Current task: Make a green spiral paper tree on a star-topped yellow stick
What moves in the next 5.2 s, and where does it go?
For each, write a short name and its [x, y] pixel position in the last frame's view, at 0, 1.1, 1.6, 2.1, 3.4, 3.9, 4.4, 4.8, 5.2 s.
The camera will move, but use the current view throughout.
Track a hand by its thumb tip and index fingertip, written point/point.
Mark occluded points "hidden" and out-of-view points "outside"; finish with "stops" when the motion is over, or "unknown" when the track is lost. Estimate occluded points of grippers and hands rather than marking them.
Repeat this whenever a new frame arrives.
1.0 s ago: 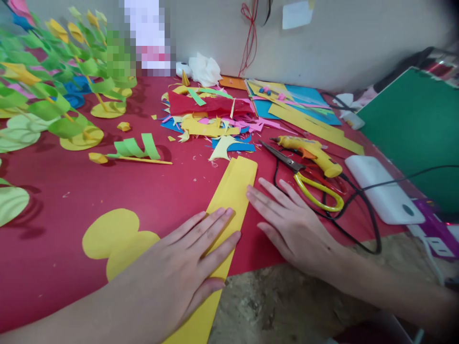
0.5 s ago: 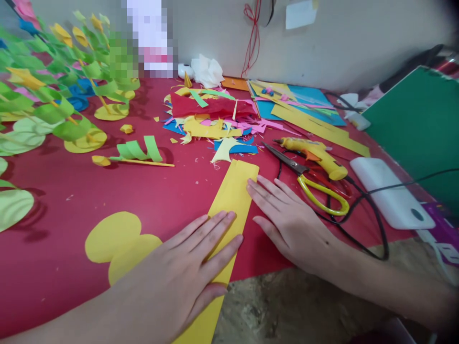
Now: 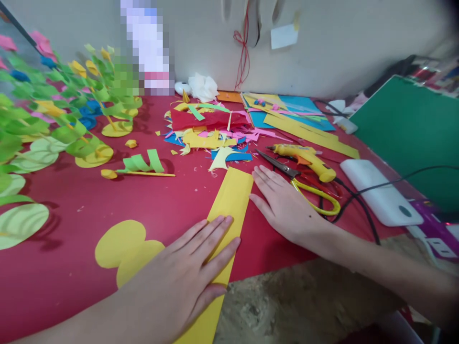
long folded yellow paper strip: [219, 248] [201, 250] [197, 244] [205, 259] [254, 200] [250, 174] [272, 211] [284, 192] [266, 211]
left hand: [226, 282]/[241, 243] [217, 227]/[201, 250] [197, 225]/[145, 252] [211, 236]/[164, 263] [231, 196]/[236, 205] [118, 139]/[135, 130] [269, 202]/[271, 208] [97, 146]/[111, 154] [240, 213]/[251, 206]
right hand: [252, 196]/[252, 173] [229, 212]/[223, 218] [270, 179]/[264, 189] [273, 210]/[258, 200] unknown

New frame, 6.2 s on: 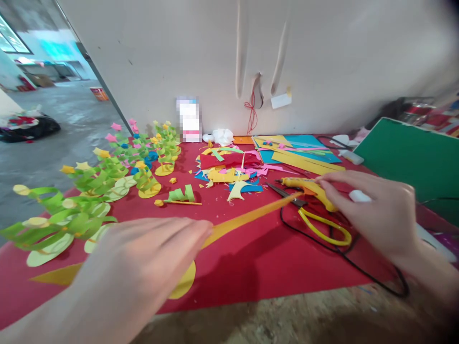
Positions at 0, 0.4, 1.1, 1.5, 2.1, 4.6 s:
long folded yellow paper strip: [213, 233] [260, 236] [309, 199] [264, 241] [241, 214] [240, 228]
left hand: [195, 247]/[204, 237] [248, 253]/[254, 249] [170, 216]/[173, 212] [280, 226]/[285, 200] [251, 196]/[256, 184] [245, 166]/[255, 181]
right hand: [323, 189]/[316, 187] [271, 239]/[262, 244] [355, 202]/[339, 198] [289, 207]/[273, 211] [255, 162]/[246, 163] [297, 161]/[296, 154]

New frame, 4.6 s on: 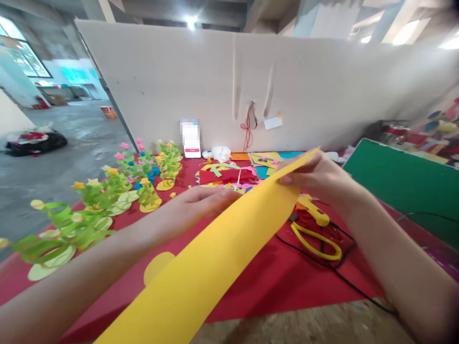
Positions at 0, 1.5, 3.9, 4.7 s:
long folded yellow paper strip: [231, 239] [224, 247] [199, 212] [207, 217]
left hand: [234, 187]/[244, 198] [254, 198]/[251, 224] [193, 126]/[240, 173] [203, 157]/[214, 168]
right hand: [278, 182]/[277, 176] [266, 187]/[266, 184] [273, 159]/[268, 171] [269, 159]/[271, 168]

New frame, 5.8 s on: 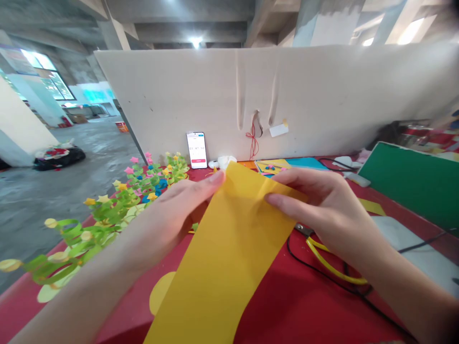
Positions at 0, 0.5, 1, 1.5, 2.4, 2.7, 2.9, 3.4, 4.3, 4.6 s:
long folded yellow paper strip: [222, 258] [233, 274] [232, 276] [227, 277] [262, 245] [266, 226] [278, 191] [276, 173] [258, 162] [236, 280]
right hand: [266, 199]/[265, 193] [266, 203]/[263, 198] [283, 194]/[266, 201] [274, 216]/[276, 215] [348, 128]/[349, 125] [361, 115]/[360, 116] [379, 112]/[383, 112] [395, 108]/[399, 100] [363, 126]/[361, 120] [232, 197]/[227, 197]

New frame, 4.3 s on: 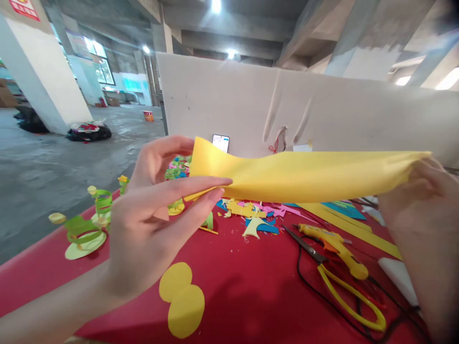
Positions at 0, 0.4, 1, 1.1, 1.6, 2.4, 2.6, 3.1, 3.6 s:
long folded yellow paper strip: [298, 177] [285, 278] [281, 266] [283, 270] [254, 253] [275, 301] [253, 270] [242, 259] [241, 265]
left hand: [212, 187]/[234, 175] [229, 216]/[245, 205] [238, 206]/[235, 220] [242, 214]/[234, 223] [209, 192]/[199, 195] [259, 264]/[244, 274] [248, 244]/[232, 251] [248, 238]/[238, 246] [249, 239]/[243, 247]
right hand: [405, 165]/[404, 159] [287, 204]/[280, 203] [248, 218]/[247, 229] [243, 222]/[242, 231] [280, 246]/[285, 257] [296, 274]/[294, 283] [325, 260]/[328, 268] [323, 230]/[332, 238] [283, 210]/[278, 213]

